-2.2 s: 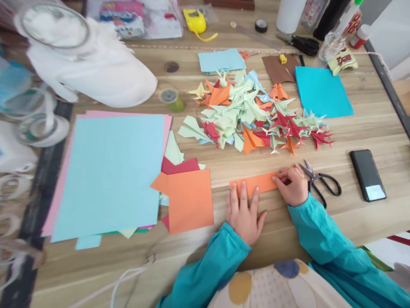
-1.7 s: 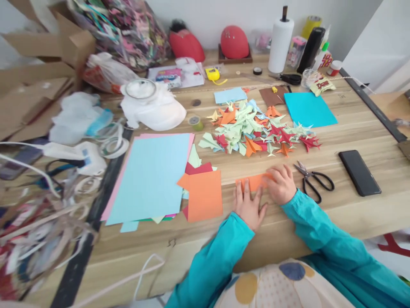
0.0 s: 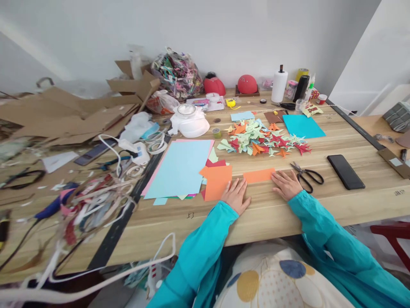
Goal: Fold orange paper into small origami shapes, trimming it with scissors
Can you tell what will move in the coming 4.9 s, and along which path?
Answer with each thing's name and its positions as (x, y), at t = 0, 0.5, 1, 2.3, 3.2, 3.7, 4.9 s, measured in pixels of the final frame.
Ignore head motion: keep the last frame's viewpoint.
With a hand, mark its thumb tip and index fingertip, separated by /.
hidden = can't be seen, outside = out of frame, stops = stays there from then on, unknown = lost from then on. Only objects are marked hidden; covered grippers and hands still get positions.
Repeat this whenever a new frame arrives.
left hand: (250, 197)/(248, 182) (263, 196)/(258, 179) (261, 193)/(260, 181) (258, 175)/(257, 178) (258, 175)/(259, 174) (246, 171)/(249, 170) (252, 173)/(257, 172)
right hand: (273, 188)/(271, 176) (265, 189)/(263, 179) (272, 182)/(270, 181) (263, 175)/(259, 175) (266, 171)/(262, 173) (271, 167)/(267, 169) (267, 169)/(265, 171)

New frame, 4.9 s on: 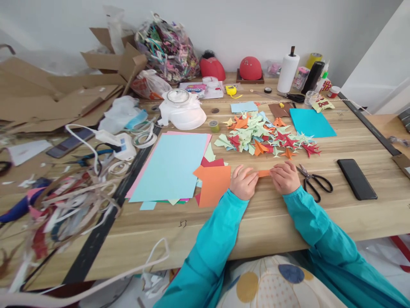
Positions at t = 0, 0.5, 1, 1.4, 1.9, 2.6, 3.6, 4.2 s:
orange origami paper sheet: (263, 173) (260, 170) (264, 174) (273, 161) (257, 174) (267, 190) (266, 189) (268, 191)
left hand: (255, 178)/(260, 177) (251, 177)/(256, 176) (261, 180)/(264, 177) (240, 171)/(243, 169) (251, 175)/(255, 164) (271, 190)/(273, 178) (261, 182)/(262, 178) (257, 177)/(258, 169)
right hand: (272, 175)/(269, 176) (281, 170)/(278, 167) (271, 176)/(266, 178) (284, 166)/(281, 165) (267, 178)/(266, 181) (266, 185)/(266, 174) (273, 175)/(270, 173) (273, 177)/(270, 172)

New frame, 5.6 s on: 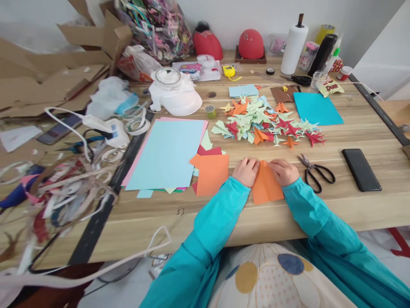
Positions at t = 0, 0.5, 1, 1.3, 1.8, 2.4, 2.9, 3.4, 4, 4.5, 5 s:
left hand: (257, 168)/(259, 164) (257, 168)/(259, 163) (257, 168)/(260, 163) (257, 168)/(260, 163) (257, 168)/(259, 162) (257, 168)/(261, 162) (257, 169)/(261, 162) (264, 172)/(261, 162) (262, 173)/(261, 163) (264, 172)/(262, 163) (268, 179)/(270, 167)
right hand: (273, 166)/(267, 165) (269, 172)/(264, 172) (270, 172)/(264, 173) (270, 172)/(264, 173) (270, 173)/(264, 173) (270, 173)/(264, 173) (270, 172)/(264, 173) (270, 173)/(264, 173) (262, 175)/(262, 163) (269, 179)/(269, 167) (271, 181)/(272, 169)

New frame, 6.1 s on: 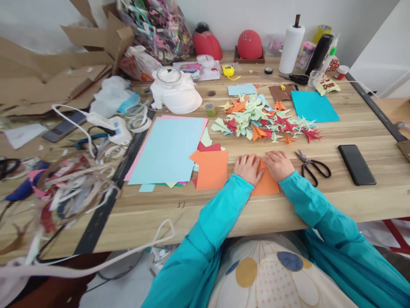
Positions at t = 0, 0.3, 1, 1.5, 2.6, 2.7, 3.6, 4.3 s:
left hand: (264, 171)/(261, 158) (251, 162)/(245, 154) (257, 169)/(261, 164) (261, 173)/(265, 169) (256, 172)/(260, 170) stops

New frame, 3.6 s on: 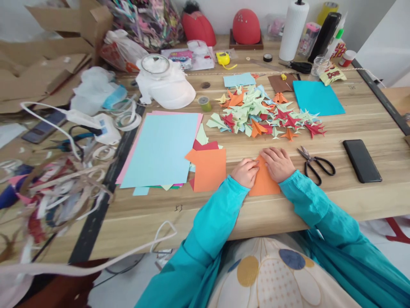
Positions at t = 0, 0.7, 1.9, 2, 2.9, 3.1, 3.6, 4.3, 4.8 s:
left hand: (257, 171)/(261, 169) (257, 170)/(261, 168) (255, 171)/(259, 164) (255, 171)/(259, 165) (257, 167)/(260, 163) (257, 168)/(261, 162) (257, 168)/(260, 162) (247, 180)/(250, 176) (260, 162)/(258, 163)
right hand: (266, 163)/(260, 153) (264, 164)/(259, 154) (264, 164)/(259, 155) (264, 164)/(259, 155) (263, 164)/(257, 155) (262, 165)/(257, 157) (259, 167)/(258, 155) (259, 167)/(258, 155) (263, 163)/(263, 149)

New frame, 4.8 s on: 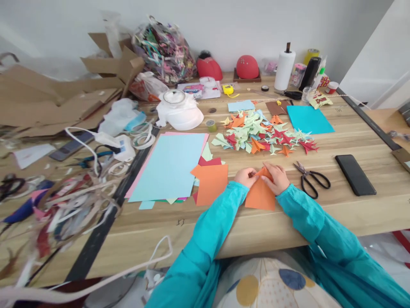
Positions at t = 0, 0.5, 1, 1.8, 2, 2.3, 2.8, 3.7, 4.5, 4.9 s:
orange origami paper sheet: (261, 191) (258, 184) (260, 192) (254, 193) (249, 196) (250, 201) (248, 166) (241, 148) stops
left hand: (259, 176)/(257, 178) (260, 167)/(258, 169) (259, 173)/(257, 177) (258, 173)/(255, 176) (255, 173)/(253, 175) (258, 179)/(257, 181) unknown
right hand: (261, 176)/(262, 164) (260, 161)/(266, 166) (259, 167)/(267, 172) (258, 170)/(263, 174) (259, 172)/(261, 176) (259, 178)/(263, 180) (267, 159)/(269, 163) (255, 166)/(256, 172) (256, 167)/(256, 172) (258, 164)/(260, 168)

